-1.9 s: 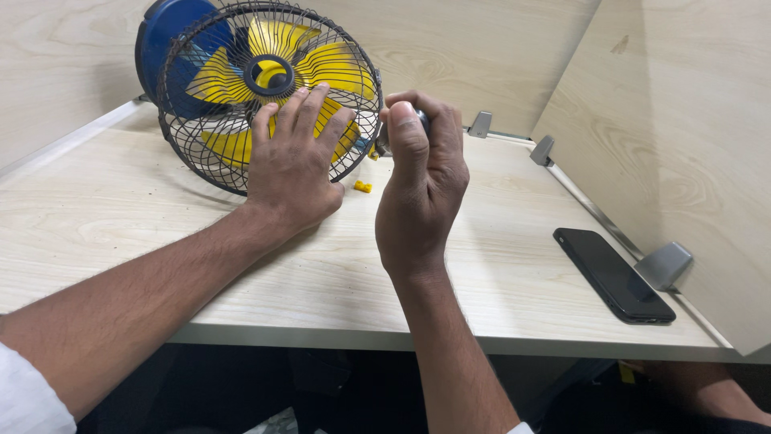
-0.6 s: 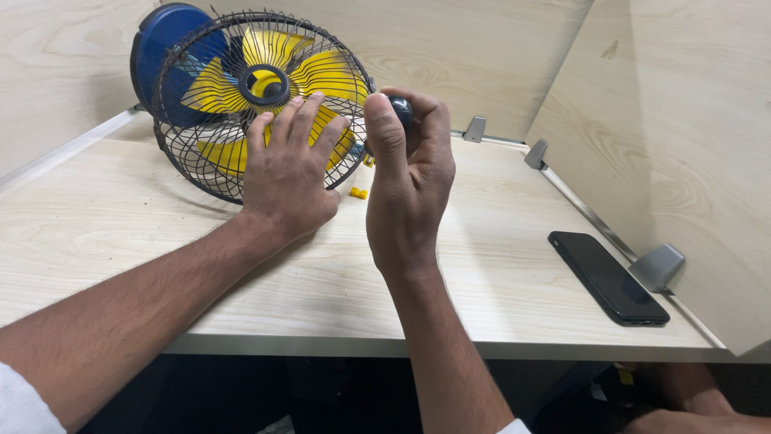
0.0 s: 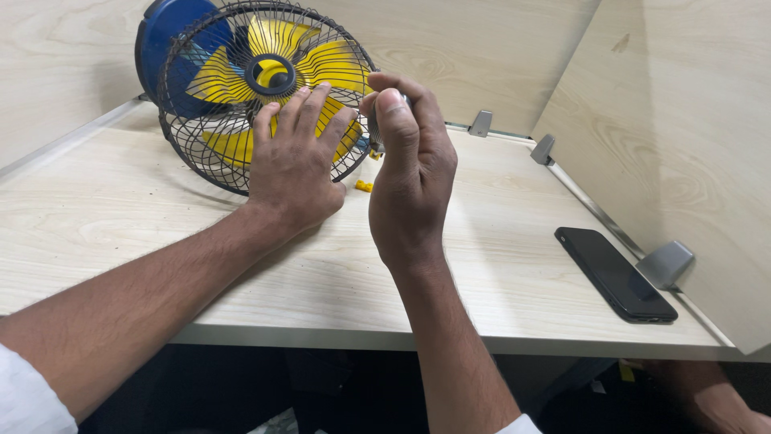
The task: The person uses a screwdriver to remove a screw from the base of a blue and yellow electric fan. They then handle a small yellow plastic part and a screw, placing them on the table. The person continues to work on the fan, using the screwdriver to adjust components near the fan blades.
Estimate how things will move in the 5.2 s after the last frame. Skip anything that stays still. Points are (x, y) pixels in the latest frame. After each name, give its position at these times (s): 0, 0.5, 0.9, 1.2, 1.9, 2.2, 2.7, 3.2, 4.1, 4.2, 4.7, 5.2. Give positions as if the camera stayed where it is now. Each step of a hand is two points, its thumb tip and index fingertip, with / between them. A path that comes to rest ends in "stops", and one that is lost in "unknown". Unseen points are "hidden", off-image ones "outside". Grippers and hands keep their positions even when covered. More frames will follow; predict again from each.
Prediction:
black-capped screwdriver: (385, 123) (384, 129) (378, 110) (384, 110) (387, 114) (399, 112) (393, 103) (383, 106) (391, 128) (394, 126) (396, 123) (387, 121)
left hand: (332, 176)/(346, 112) (356, 174)/(347, 111) (329, 178)/(345, 111) (335, 178)/(348, 110) (336, 181)/(350, 112) (335, 179)/(350, 113) (332, 181)/(349, 112) (336, 179)/(351, 110) (340, 181)/(349, 109) (334, 180)/(349, 111) (330, 178)/(346, 110) (327, 183)/(343, 115)
right hand: (398, 108)/(377, 90) (362, 109)/(382, 102) (365, 110)/(377, 94) (378, 108)/(365, 99) (409, 92)/(379, 97) (378, 100)/(393, 94) (379, 101)/(398, 86) (386, 111)/(374, 90) (368, 118)/(389, 98) (374, 114)/(393, 101) (376, 116)/(386, 108) (368, 116)/(394, 108)

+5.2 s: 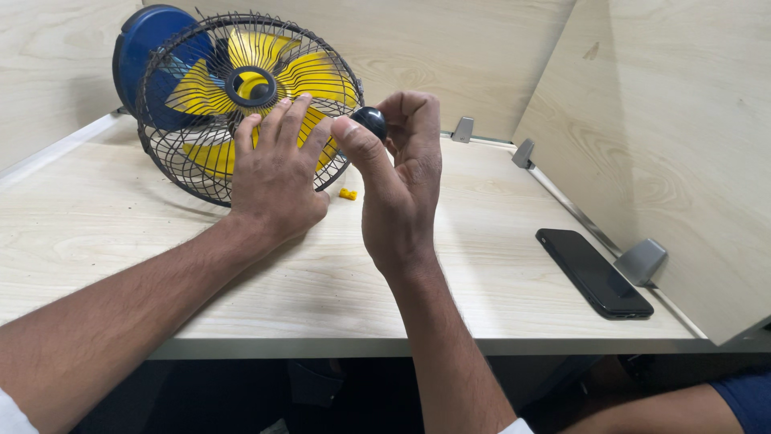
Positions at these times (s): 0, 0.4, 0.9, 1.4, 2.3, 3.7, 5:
right hand: (348, 122)/(374, 113) (350, 124)/(356, 106) (365, 129)/(362, 92) (386, 124)/(358, 103) (343, 122)/(351, 122) (368, 133)/(346, 112) (335, 124)/(347, 113)

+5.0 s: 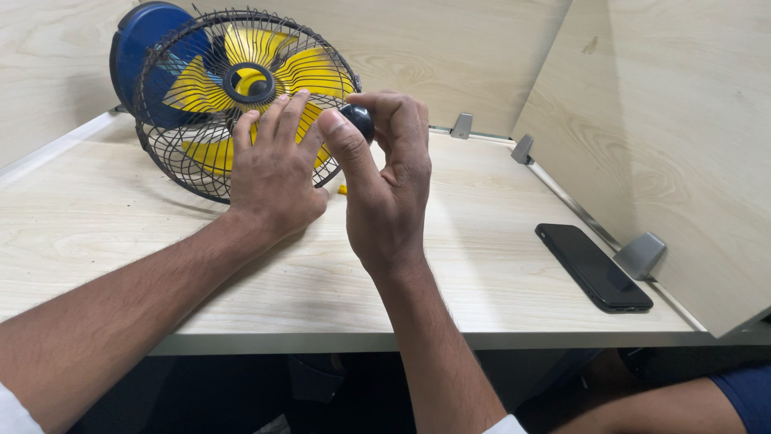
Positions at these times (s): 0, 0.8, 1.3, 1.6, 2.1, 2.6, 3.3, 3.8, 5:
black-capped screwdriver: (355, 125) (335, 122) (335, 121) (340, 123) (343, 127) (347, 125) (366, 121) (382, 121) (344, 116)
right hand: (334, 121)/(346, 109) (321, 128)/(319, 109) (328, 129)/(337, 103) (341, 132)/(335, 109) (347, 133)/(332, 114) (355, 128)/(334, 114) (387, 113)/(352, 108) (362, 108)/(372, 105) (336, 122)/(334, 98)

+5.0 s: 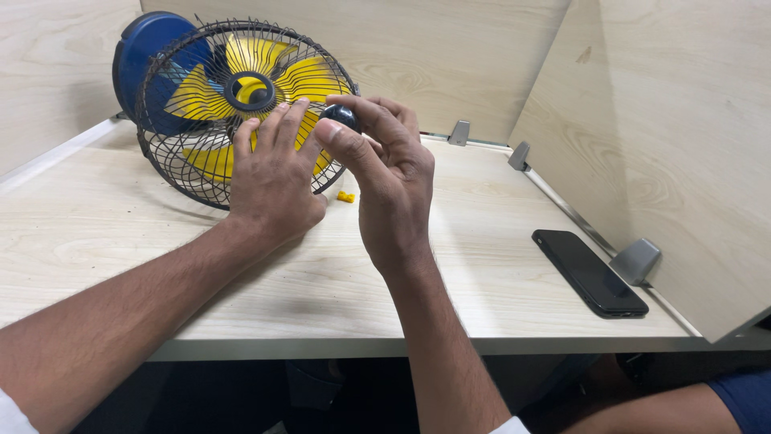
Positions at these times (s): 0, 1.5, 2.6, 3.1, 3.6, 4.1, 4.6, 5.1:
black-capped screwdriver: (341, 123) (359, 137) (349, 116) (348, 120) (350, 120) (356, 133) (352, 137) (353, 140)
left hand: (308, 191)/(321, 125) (332, 185)/(323, 122) (311, 192)/(321, 124) (313, 193)/(324, 125) (324, 191)/(325, 123) (339, 185)/(321, 119) (324, 190)/(319, 126) (317, 189)/(322, 128)
right hand: (333, 129)/(331, 105) (332, 128)/(351, 113) (344, 125)/(345, 103) (356, 126)/(336, 108) (370, 117)/(340, 99) (330, 120)/(348, 116) (326, 131)/(335, 124) (327, 135)/(336, 128)

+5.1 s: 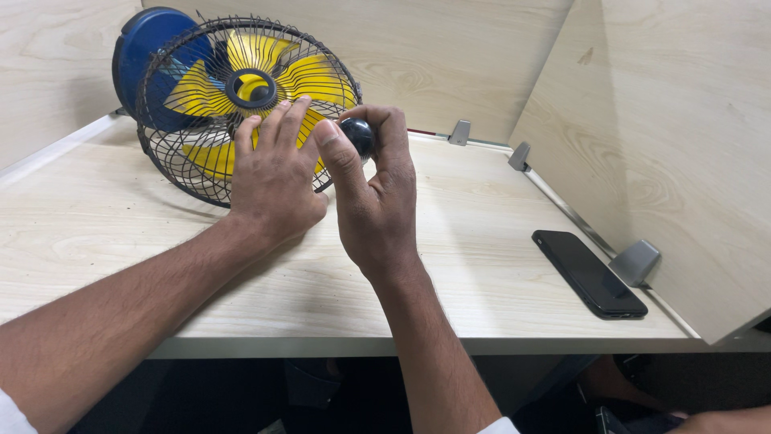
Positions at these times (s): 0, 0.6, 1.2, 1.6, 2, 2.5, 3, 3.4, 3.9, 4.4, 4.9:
black-capped screwdriver: (355, 139) (357, 140) (358, 140) (359, 142) (357, 140) (353, 139) (349, 137) (350, 133) (364, 133) (365, 130) (373, 132)
right hand: (329, 134)/(338, 127) (329, 134)/(338, 128) (332, 135)/(341, 128) (335, 136)/(340, 129) (332, 134)/(341, 126) (333, 142)/(349, 129) (332, 145)/(354, 115) (335, 144)/(345, 120) (368, 146)/(353, 117) (384, 131)/(357, 117) (359, 126)/(364, 120)

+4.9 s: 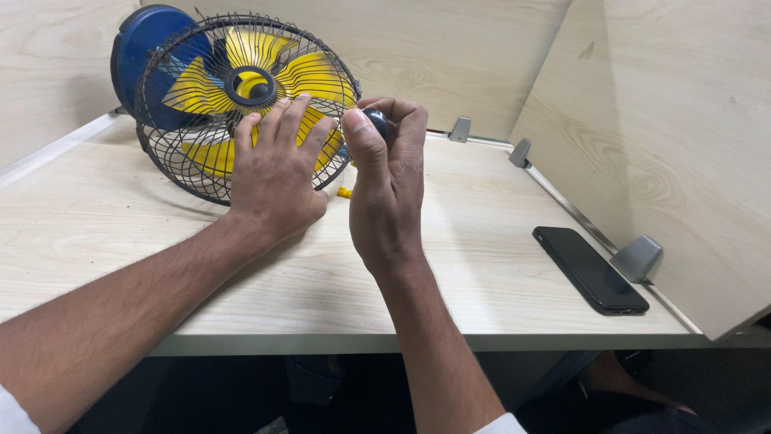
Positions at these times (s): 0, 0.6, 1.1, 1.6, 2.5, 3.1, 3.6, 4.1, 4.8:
black-capped screwdriver: (375, 127) (345, 131) (347, 124) (376, 126) (366, 121) (347, 126) (360, 136) (385, 133) (369, 127)
right hand: (360, 120)/(365, 114) (335, 138)/(341, 123) (356, 123)/(350, 108) (407, 103)/(378, 93) (355, 123)/(367, 108) (348, 136)/(346, 110) (384, 124)/(352, 121) (366, 117)/(387, 111) (345, 124)/(350, 115)

